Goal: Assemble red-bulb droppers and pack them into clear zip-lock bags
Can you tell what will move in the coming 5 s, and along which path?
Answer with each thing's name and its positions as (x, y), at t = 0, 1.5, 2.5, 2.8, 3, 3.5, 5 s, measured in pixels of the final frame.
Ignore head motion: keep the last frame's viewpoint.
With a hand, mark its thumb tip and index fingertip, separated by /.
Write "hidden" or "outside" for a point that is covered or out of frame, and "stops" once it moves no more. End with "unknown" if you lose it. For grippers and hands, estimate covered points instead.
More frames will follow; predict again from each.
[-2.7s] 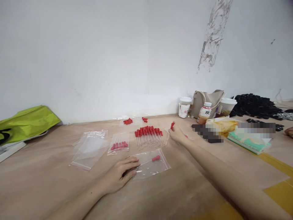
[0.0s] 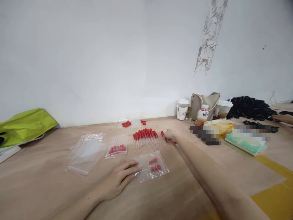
red-bulb dropper: (164, 138) (177, 148) (151, 164) (151, 168) (151, 168) (151, 168) hidden
red-bulb dropper: hidden (162, 138) (162, 138) (162, 138) (162, 138) hidden (152, 164)
left hand: (133, 175)/(142, 170) (133, 176)/(142, 168) (134, 175)/(140, 164) (134, 175)/(141, 165) (134, 175)/(142, 168) (134, 175)/(142, 169) (134, 175)/(141, 164)
right hand: (160, 135)/(161, 133) (175, 140)/(179, 143) (161, 161)/(159, 157) (163, 158)/(162, 156) (166, 144)/(167, 143) unknown

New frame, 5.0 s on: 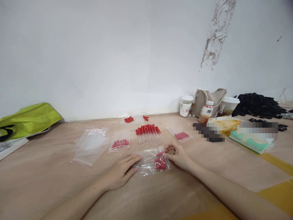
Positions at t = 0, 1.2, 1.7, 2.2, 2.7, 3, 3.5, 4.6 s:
red-bulb dropper: hidden (162, 134) (166, 132) (174, 143) (171, 145) (171, 145) (155, 154) hidden
right hand: (163, 154)/(166, 149) (160, 135)/(162, 134) (164, 129)/(164, 127) (174, 139)/(179, 133) (171, 142)/(177, 137) (171, 142)/(176, 137) (164, 150)/(163, 149) (159, 154)/(163, 157)

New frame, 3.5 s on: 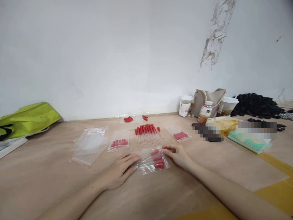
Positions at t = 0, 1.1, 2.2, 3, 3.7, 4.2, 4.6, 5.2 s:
clear zip-lock bag: (151, 160) (151, 163) (178, 132) stops
clear zip-lock bag: (90, 147) (90, 147) (90, 147) (92, 146) (111, 155) (133, 165) (137, 165) (141, 163)
red-bulb dropper: (161, 133) (161, 133) (161, 133) (161, 132) (168, 139) (169, 146) stops
left hand: (136, 168)/(143, 159) (138, 176)/(144, 159) (134, 166)/(138, 156) (95, 145)/(89, 147) unknown
right hand: (163, 150)/(162, 149) (157, 154)/(162, 157) (186, 133)/(194, 131) (159, 130)/(162, 131) (166, 138)/(167, 138) (167, 144)/(171, 138) (169, 138)/(172, 139) (170, 139)/(172, 138)

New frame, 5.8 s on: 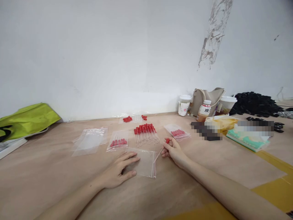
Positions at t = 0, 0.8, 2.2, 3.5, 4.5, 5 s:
clear zip-lock bag: (139, 163) (142, 160) (144, 162) (147, 161) (148, 160) (148, 159)
red-bulb dropper: (162, 149) (166, 146) (154, 156) (148, 158) stops
right hand: (163, 142)/(166, 140) (167, 141)/(169, 138) (161, 157)/(161, 153) (156, 159)/(156, 156) (154, 130)/(155, 128) (152, 130)/(152, 129)

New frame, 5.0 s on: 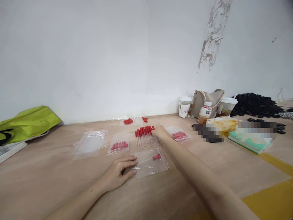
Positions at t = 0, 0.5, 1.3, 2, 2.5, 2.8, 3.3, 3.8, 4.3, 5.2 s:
red-bulb dropper: (155, 133) (171, 144) (157, 154) (152, 159) stops
red-bulb dropper: hidden hidden hidden hidden hidden hidden hidden hidden (166, 133) (170, 148)
right hand: (153, 132)/(153, 131) (170, 142)/(173, 133) (162, 155)/(164, 151) (160, 158)/(161, 155) (158, 156)/(158, 153) (162, 164)/(159, 157) (161, 155)/(164, 156) unknown

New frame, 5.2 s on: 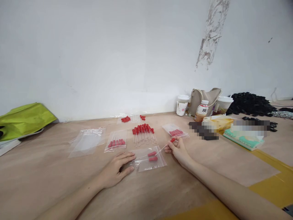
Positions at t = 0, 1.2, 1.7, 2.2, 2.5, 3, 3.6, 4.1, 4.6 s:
red-bulb dropper: (167, 145) (147, 156) (146, 155) (146, 155) (146, 155) hidden hidden hidden hidden
red-bulb dropper: hidden (154, 134) (154, 134) (157, 132) (169, 139) (167, 145) (167, 147) (160, 149) (149, 153)
right hand: (167, 141)/(173, 139) (158, 159)/(157, 150) (157, 135)/(158, 136) (158, 133)/(159, 129) (169, 135)/(171, 128) (166, 142)/(170, 134) (165, 144)/(170, 138) (165, 144)/(166, 144) (158, 154)/(159, 152)

